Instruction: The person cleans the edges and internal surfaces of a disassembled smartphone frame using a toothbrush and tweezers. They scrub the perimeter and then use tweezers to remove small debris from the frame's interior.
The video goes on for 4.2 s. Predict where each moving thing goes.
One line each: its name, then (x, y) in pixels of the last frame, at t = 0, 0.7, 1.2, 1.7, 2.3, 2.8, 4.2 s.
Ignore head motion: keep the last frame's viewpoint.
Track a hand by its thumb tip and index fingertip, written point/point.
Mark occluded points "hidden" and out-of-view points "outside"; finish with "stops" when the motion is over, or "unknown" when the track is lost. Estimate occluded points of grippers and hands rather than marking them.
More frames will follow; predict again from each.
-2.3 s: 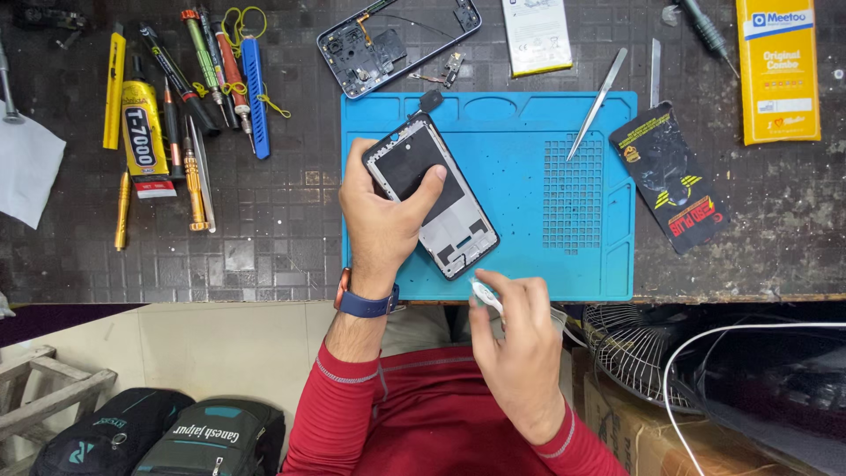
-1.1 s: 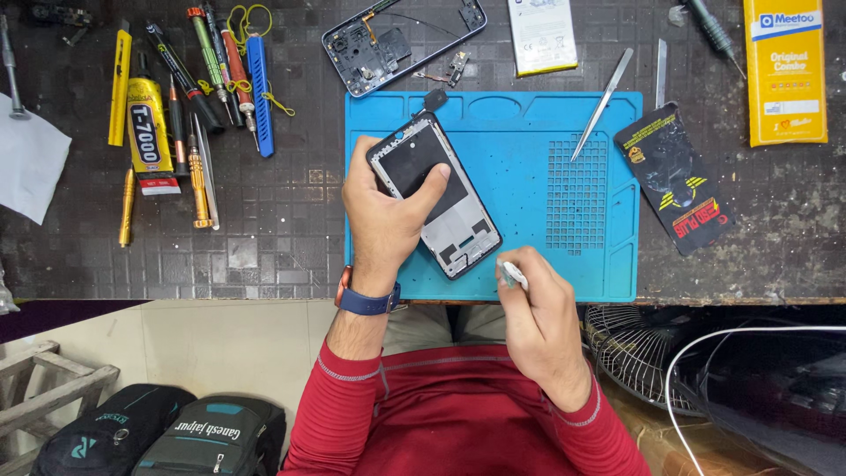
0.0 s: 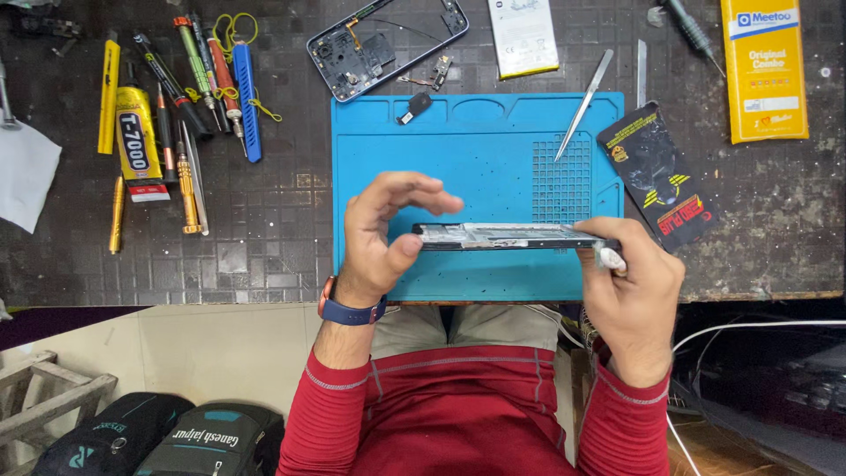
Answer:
black and silver smartphone frame: (513, 237) (472, 211) (475, 206) (479, 204) stops
orange and white toothbrush: (612, 260) (574, 242) (539, 296) (524, 301) (561, 285) (569, 282) (558, 297)
left hand: (422, 244)/(433, 187) (465, 229)/(445, 176) (463, 219)/(451, 181) (460, 196)/(448, 178) (465, 193)/(451, 179) (466, 194)/(452, 180) (468, 198)/(458, 180)
right hand: (583, 238)/(587, 226) (568, 253)/(585, 191) (513, 292)/(492, 244) (510, 293)/(494, 241) (542, 278)/(522, 228) (542, 273)/(521, 226) (531, 287)/(516, 241)

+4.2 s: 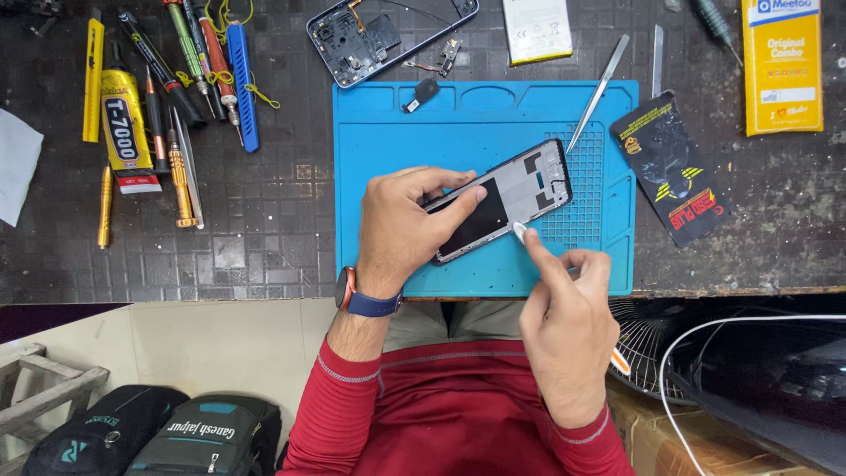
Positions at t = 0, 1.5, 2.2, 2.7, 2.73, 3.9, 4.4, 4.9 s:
orange and white toothbrush: (568, 296) (547, 310) (503, 328) (492, 319) (494, 321) (501, 322) (507, 324) (508, 318)
right hand: (541, 285)/(527, 238) (527, 300)/(509, 254) (478, 322)/(459, 273) (464, 315)/(448, 263) (466, 316)/(449, 265) (485, 323)/(454, 276) (488, 319)/(465, 278) (489, 321)/(468, 276)

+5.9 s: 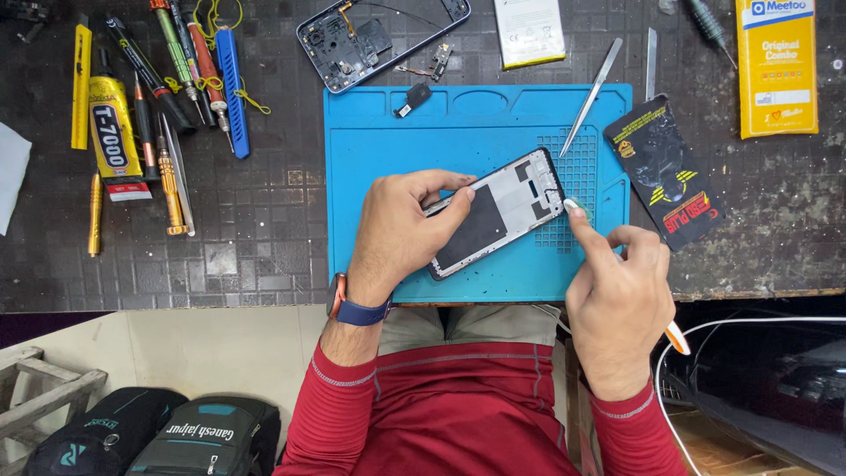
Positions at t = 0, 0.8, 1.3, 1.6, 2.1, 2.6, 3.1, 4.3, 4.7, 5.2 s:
orange and white toothbrush: (624, 270) (624, 279) (614, 289) (601, 297) (589, 304) (584, 309) (587, 308) (587, 304) (596, 302) (560, 312)
left hand: (469, 193)/(466, 182) (475, 206)/(475, 188) stops
right hand: (601, 256)/(577, 213) (604, 266)/(591, 223) (594, 277)/(576, 230) (580, 284)/(567, 235) (567, 287)/(555, 240) (569, 287)/(556, 237) (570, 289)/(559, 236) (567, 289)/(552, 237) (567, 291)/(553, 239) (538, 302)/(519, 252)

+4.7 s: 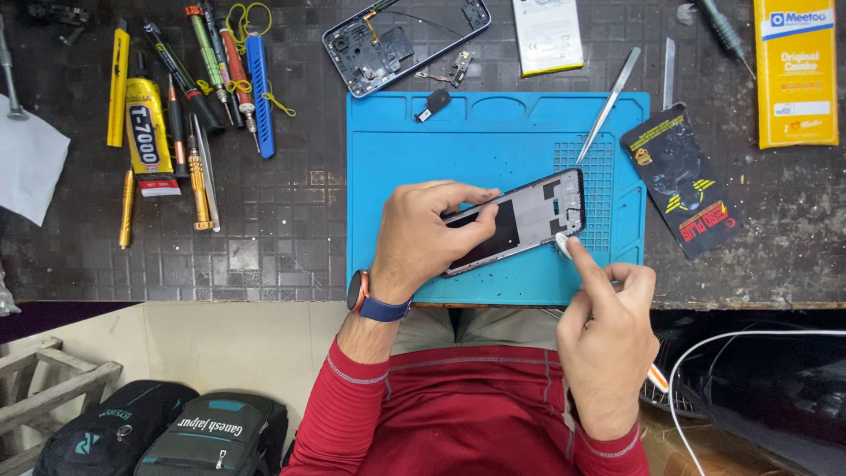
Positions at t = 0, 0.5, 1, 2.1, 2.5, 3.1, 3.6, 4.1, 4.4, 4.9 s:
black and silver smartphone frame: (508, 222) (508, 222) (508, 220) (513, 226) (514, 226) (512, 231) (515, 227) (426, 126) (447, 134) (480, 174)
orange and white toothbrush: (609, 309) (573, 318) (532, 327) (584, 269) (564, 293) (577, 281) (587, 265) (616, 275) (612, 278) (573, 312)
left hand: (492, 210)/(491, 194) (492, 211)/(491, 195) (489, 205)/(487, 190) (492, 199)/(492, 193) (492, 201)/(490, 194) (495, 210)/(495, 199) (491, 210)/(495, 196) (442, 180)/(430, 146) (457, 191)/(445, 154) (479, 224)/(474, 178)
right hand: (581, 298)/(568, 245) (551, 308)/(534, 257) (520, 326)/(494, 278) (566, 291)/(562, 246) (553, 309)/(548, 267) (573, 289)/(576, 247) (589, 274)/(598, 239) (630, 273)/(625, 249) (624, 275)/(619, 250) (573, 318)/(586, 281)

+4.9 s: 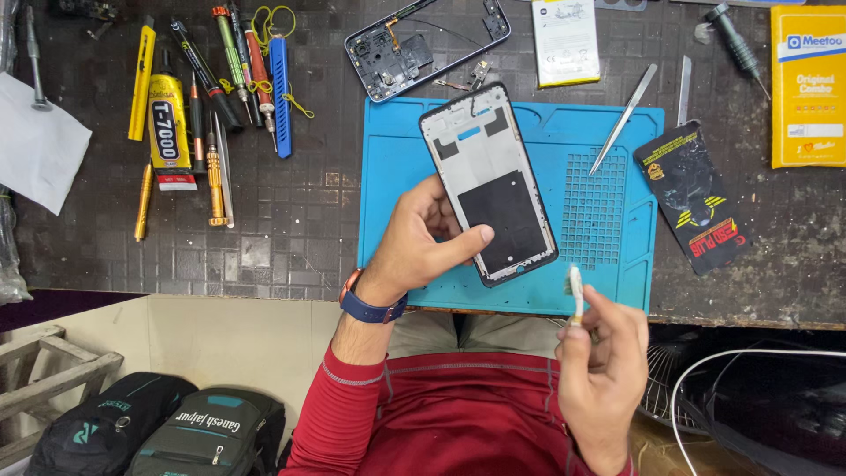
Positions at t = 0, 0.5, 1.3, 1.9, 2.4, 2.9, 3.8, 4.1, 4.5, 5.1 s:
black and silver smartphone frame: (489, 184) (488, 189) (480, 186) (497, 222) (481, 196) (489, 195) stops
orange and white toothbrush: (576, 323) (540, 352) (553, 287) (701, 270) (692, 225) stops
silver metal tweezers: (624, 118) (624, 118) (624, 118) (624, 118) (620, 129) (565, 277) (552, 277) (550, 278) (556, 277) (547, 272)
left hand: (487, 232)/(482, 188) (486, 235)/(484, 185) (491, 236)/(494, 201) (498, 239)/(501, 197) (490, 211)/(487, 177) (494, 212)/(489, 185) (497, 206)/(490, 178) stops
right hand: (576, 328)/(590, 292) (513, 342)/(525, 315) (534, 286)/(544, 270) (642, 168)/(673, 148) (622, 159)/(623, 135) (519, 281)/(527, 267) (512, 280)/(515, 268) (507, 279)/(511, 267) (511, 276)/(515, 269) (502, 273)/(503, 264)

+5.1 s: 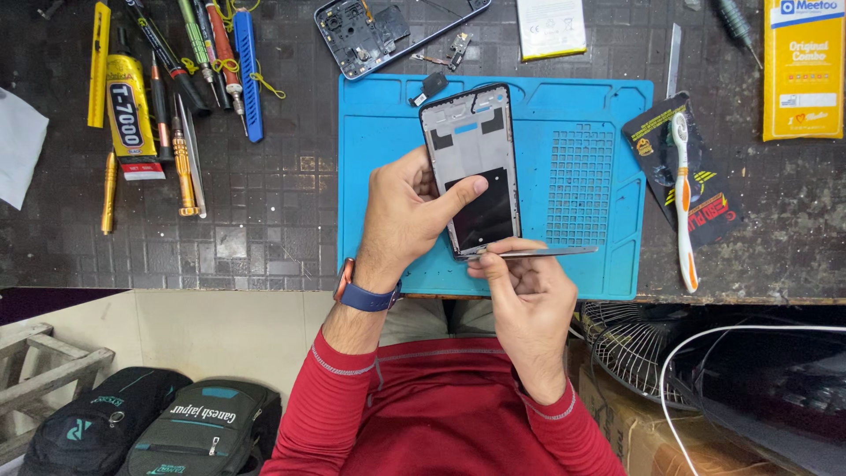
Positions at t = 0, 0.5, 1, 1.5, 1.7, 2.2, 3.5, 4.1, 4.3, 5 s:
silver metal tweezers: (531, 253) (533, 247) (539, 257) (539, 252) (546, 250) (468, 274) (489, 270) (447, 274) (446, 266) (502, 290)
right hand: (487, 255)/(488, 246) (487, 249)/(491, 241) (493, 257)/(501, 250) (494, 254)/(497, 249) (504, 252)/(506, 248) (473, 274)/(468, 251) (478, 266)/(484, 253) (450, 273)/(461, 261) (454, 270)/(461, 256) (519, 288)/(511, 281)

